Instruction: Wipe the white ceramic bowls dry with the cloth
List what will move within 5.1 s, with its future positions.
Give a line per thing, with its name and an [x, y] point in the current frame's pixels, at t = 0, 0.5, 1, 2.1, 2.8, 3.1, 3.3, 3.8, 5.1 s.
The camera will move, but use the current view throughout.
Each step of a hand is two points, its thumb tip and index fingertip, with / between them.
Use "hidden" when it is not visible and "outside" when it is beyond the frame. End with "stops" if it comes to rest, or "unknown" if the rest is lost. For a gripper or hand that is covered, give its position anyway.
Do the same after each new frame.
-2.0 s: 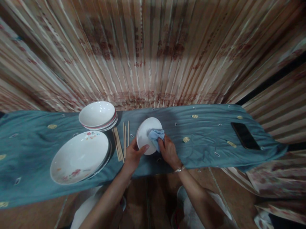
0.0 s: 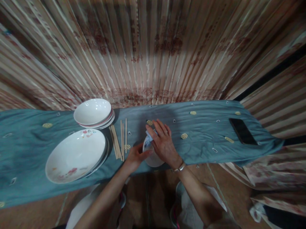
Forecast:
small white ceramic bowl: [153, 153] [154, 143] [149, 137] [155, 144] [152, 137] [149, 134] [149, 134] [154, 139] [150, 124]
light blue wiping cloth: [149, 139] [158, 130] [156, 133] [161, 131] [158, 132] [155, 135] [156, 137] [162, 133] [157, 144]
left hand: [153, 150]/[153, 149] [153, 149]/[150, 141] [150, 146]/[144, 137] [148, 148]/[148, 141] [146, 146]/[144, 137] [144, 145]/[141, 135] [145, 145]/[140, 134] [146, 147]/[144, 139] [148, 136]/[142, 130]
right hand: [153, 139]/[146, 127] [163, 131]/[161, 123] [159, 134]/[158, 137] [165, 132]/[162, 127] [162, 133]/[160, 136] [158, 136]/[159, 142] [158, 136]/[157, 140] [165, 133]/[164, 137] [158, 140]/[156, 145]

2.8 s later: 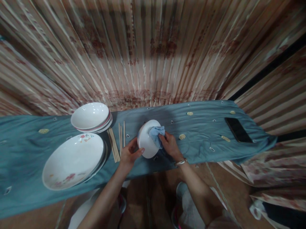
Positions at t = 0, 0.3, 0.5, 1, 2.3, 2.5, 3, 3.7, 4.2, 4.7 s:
small white ceramic bowl: [150, 139] [147, 136] [147, 136] [152, 141] [147, 126] [146, 126] [156, 127] [165, 120] [171, 113] [175, 112]
light blue wiping cloth: [156, 134] [154, 137] [154, 138] [160, 135] [155, 145] [160, 153] [170, 146] [172, 137] [172, 129] [174, 128]
left hand: [145, 148]/[142, 139] [142, 147]/[139, 137] [143, 148]/[139, 136] [144, 149]/[142, 142] [145, 138]/[140, 133] [143, 134]/[141, 133] [150, 133]/[152, 131] [160, 126]/[158, 121] [168, 123]/[162, 115] [173, 125]/[168, 117]
right hand: [160, 134]/[158, 138] [156, 137]/[157, 143] [156, 138]/[155, 142] [163, 134]/[163, 138] [157, 142]/[155, 147] [161, 151]/[157, 151] [169, 133]/[165, 133] [174, 128]/[171, 127] [175, 122]/[174, 121] unknown

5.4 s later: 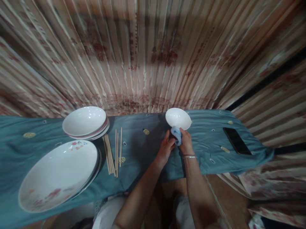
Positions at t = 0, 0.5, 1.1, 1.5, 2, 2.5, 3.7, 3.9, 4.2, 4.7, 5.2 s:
small white ceramic bowl: [85, 122] [85, 122] [85, 122] [85, 122] [85, 122] [125, 130] [150, 150] stops
light blue wiping cloth: [176, 135] [164, 144] [121, 136] [109, 132] [107, 127] [142, 149] [151, 149] [151, 151] [145, 156] [145, 142] [151, 146]
left hand: [176, 138]/[171, 129] [162, 149]/[158, 139] [114, 138]/[95, 130] [107, 139]/[91, 130] [109, 141]/[91, 130] unknown
right hand: [179, 128]/[179, 129] [167, 134]/[165, 133] [118, 123]/[116, 124] [102, 121]/[104, 121] [102, 119]/[104, 116] [143, 133]/[142, 129] [152, 158]/[147, 152] [153, 159]/[148, 155] [147, 160]/[141, 154] [146, 152]/[141, 142] [154, 155]/[147, 151]

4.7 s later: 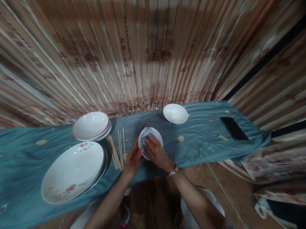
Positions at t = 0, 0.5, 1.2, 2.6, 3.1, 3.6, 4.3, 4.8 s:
light blue wiping cloth: [146, 137] [152, 141] [146, 146] [152, 154] [148, 141] [153, 135] [160, 157] [150, 160]
right hand: [148, 147]/[142, 138] [155, 149]/[149, 146] [148, 153]/[141, 146] [150, 153]/[144, 154] [149, 146]/[144, 135] [155, 143]/[151, 134] [159, 154]/[155, 153] [149, 158]/[145, 151]

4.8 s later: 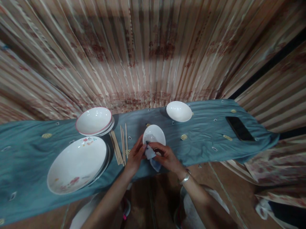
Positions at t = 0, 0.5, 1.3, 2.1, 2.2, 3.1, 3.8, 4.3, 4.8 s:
light blue wiping cloth: [153, 157] [149, 145] [154, 129] [162, 139] [162, 141] [155, 153] [146, 140] [151, 129] [161, 130]
left hand: [147, 144]/[143, 136] [145, 143]/[144, 136] [150, 148]/[146, 136] [150, 147]/[145, 136] [150, 147]/[145, 136] [149, 146]/[145, 136] [152, 150]/[149, 137] stops
right hand: [151, 155]/[147, 148] [150, 149]/[146, 142] [158, 138]/[153, 124] [166, 144]/[161, 136] [167, 146]/[161, 138] [157, 154]/[151, 145] [152, 142]/[145, 133] [156, 131]/[152, 124] [164, 132]/[160, 129]

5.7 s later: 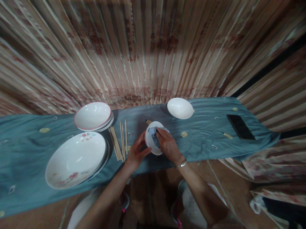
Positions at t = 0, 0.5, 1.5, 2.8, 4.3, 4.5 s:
light blue wiping cloth: [154, 135] [155, 140] [151, 137] [161, 128] [162, 141] [161, 142]
right hand: [159, 139]/[153, 134] [162, 146]/[156, 144] [155, 142]/[148, 133] [166, 132]/[162, 126] [169, 146]/[163, 145] [167, 149]/[162, 147]

